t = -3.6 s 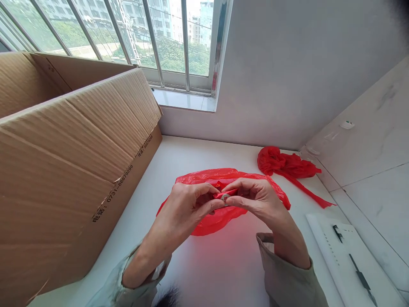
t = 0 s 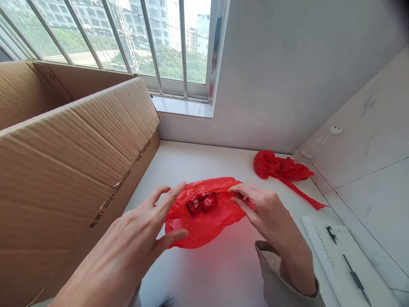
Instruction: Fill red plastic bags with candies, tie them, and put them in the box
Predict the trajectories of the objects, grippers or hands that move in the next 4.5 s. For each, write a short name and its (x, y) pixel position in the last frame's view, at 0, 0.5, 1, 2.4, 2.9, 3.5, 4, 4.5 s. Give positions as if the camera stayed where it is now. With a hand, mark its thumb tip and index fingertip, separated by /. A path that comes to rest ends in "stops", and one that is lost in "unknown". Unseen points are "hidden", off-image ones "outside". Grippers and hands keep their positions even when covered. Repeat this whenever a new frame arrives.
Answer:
red plastic bag with loop handles: (206, 215) (205, 218) (212, 201) (220, 231) (214, 235) (197, 238) (210, 224) (217, 225)
right hand: (237, 198)/(230, 198) (272, 203)/(264, 188) (292, 168)/(308, 145) (268, 193)/(267, 187) (230, 197)/(218, 181) (236, 223)/(225, 228) (217, 209)/(208, 190) (222, 186)/(235, 203)

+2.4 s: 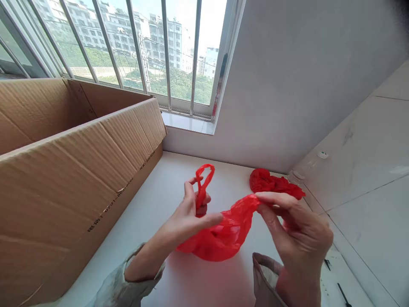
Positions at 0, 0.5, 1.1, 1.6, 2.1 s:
red plastic bag with loop handles: (216, 235) (211, 238) (196, 240) (208, 230) (213, 233)
left hand: (220, 214)/(208, 191) (220, 210)/(205, 241) (221, 218)/(213, 217) (194, 206)/(195, 213) (209, 212)/(210, 224)
right hand: (259, 206)/(257, 200) (226, 208)/(217, 193) (231, 233)/(220, 236) (214, 219)/(207, 201) (220, 198)/(231, 215)

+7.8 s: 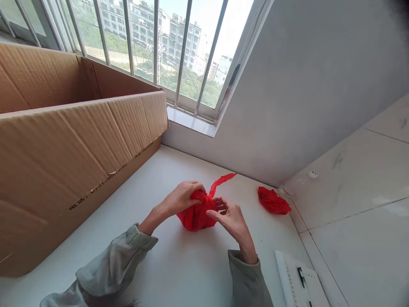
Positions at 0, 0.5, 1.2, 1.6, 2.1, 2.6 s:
red plastic bag with long torn handle: (197, 213) (198, 207) (198, 207) (206, 205) (201, 202) (197, 206)
left hand: (202, 200)/(206, 198) (189, 192)/(192, 194) (198, 192)/(198, 198) (188, 186)/(182, 192) (180, 168)/(180, 163) (197, 190)/(199, 195)
right hand: (208, 212)/(210, 206) (219, 204)/(223, 210) (215, 200)/(208, 197) (238, 200)/(233, 196) (239, 207)/(236, 200) (219, 196)/(215, 199)

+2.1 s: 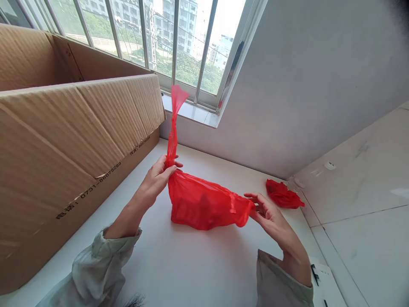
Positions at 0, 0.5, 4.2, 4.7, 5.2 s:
left hand: (179, 165)/(179, 159) (200, 189)/(202, 195) unknown
right hand: (248, 207)/(244, 198) (225, 196)/(221, 198) (215, 237)/(208, 223) (222, 243)/(215, 255) (232, 247)/(216, 233)

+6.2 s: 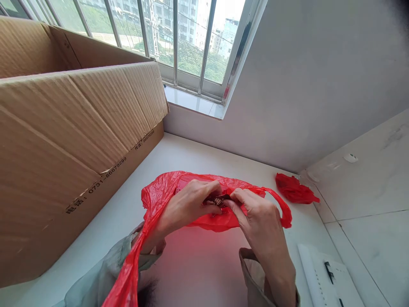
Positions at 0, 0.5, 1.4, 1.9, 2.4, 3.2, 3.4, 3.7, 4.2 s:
red plastic bag with long torn handle: (210, 203) (212, 201) (216, 199) (215, 198) (212, 199) (216, 209) (216, 209) (214, 210) (209, 212)
dark red patterned candy: (218, 201) (229, 201) (225, 201) (224, 197) (216, 203) (192, 192) hidden hidden hidden
left hand: (218, 206)/(214, 205) (220, 200)/(214, 204) (224, 204)/(224, 199) (225, 199)/(224, 198) (220, 194)/(216, 208) (218, 209)/(222, 215) (221, 208)/(224, 215) (214, 194)/(215, 204) (223, 213)/(224, 206)
right hand: (233, 200)/(229, 208) (241, 201)/(239, 205) (234, 203)/(226, 204) (232, 199)/(225, 201) (226, 201)/(214, 201) (233, 241)/(228, 239) (236, 237)/(229, 236) (242, 215)/(234, 222) (230, 207)/(228, 212)

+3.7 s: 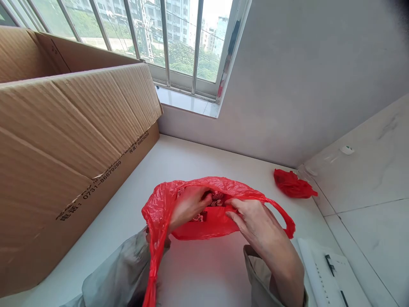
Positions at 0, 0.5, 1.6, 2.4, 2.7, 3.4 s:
red plastic bag with long torn handle: (211, 210) (205, 212) (208, 212) (207, 208) (208, 202) (209, 211)
left hand: (210, 194)/(212, 204) (219, 213)/(220, 206) (218, 205)/(217, 206) (218, 198)/(216, 197) (218, 198)/(220, 207) (218, 192)/(211, 205)
right hand: (238, 214)/(231, 221) (227, 206)/(224, 212) (223, 204)/(219, 204) (241, 196)/(232, 192) (246, 195)/(238, 196) (234, 201)/(228, 192)

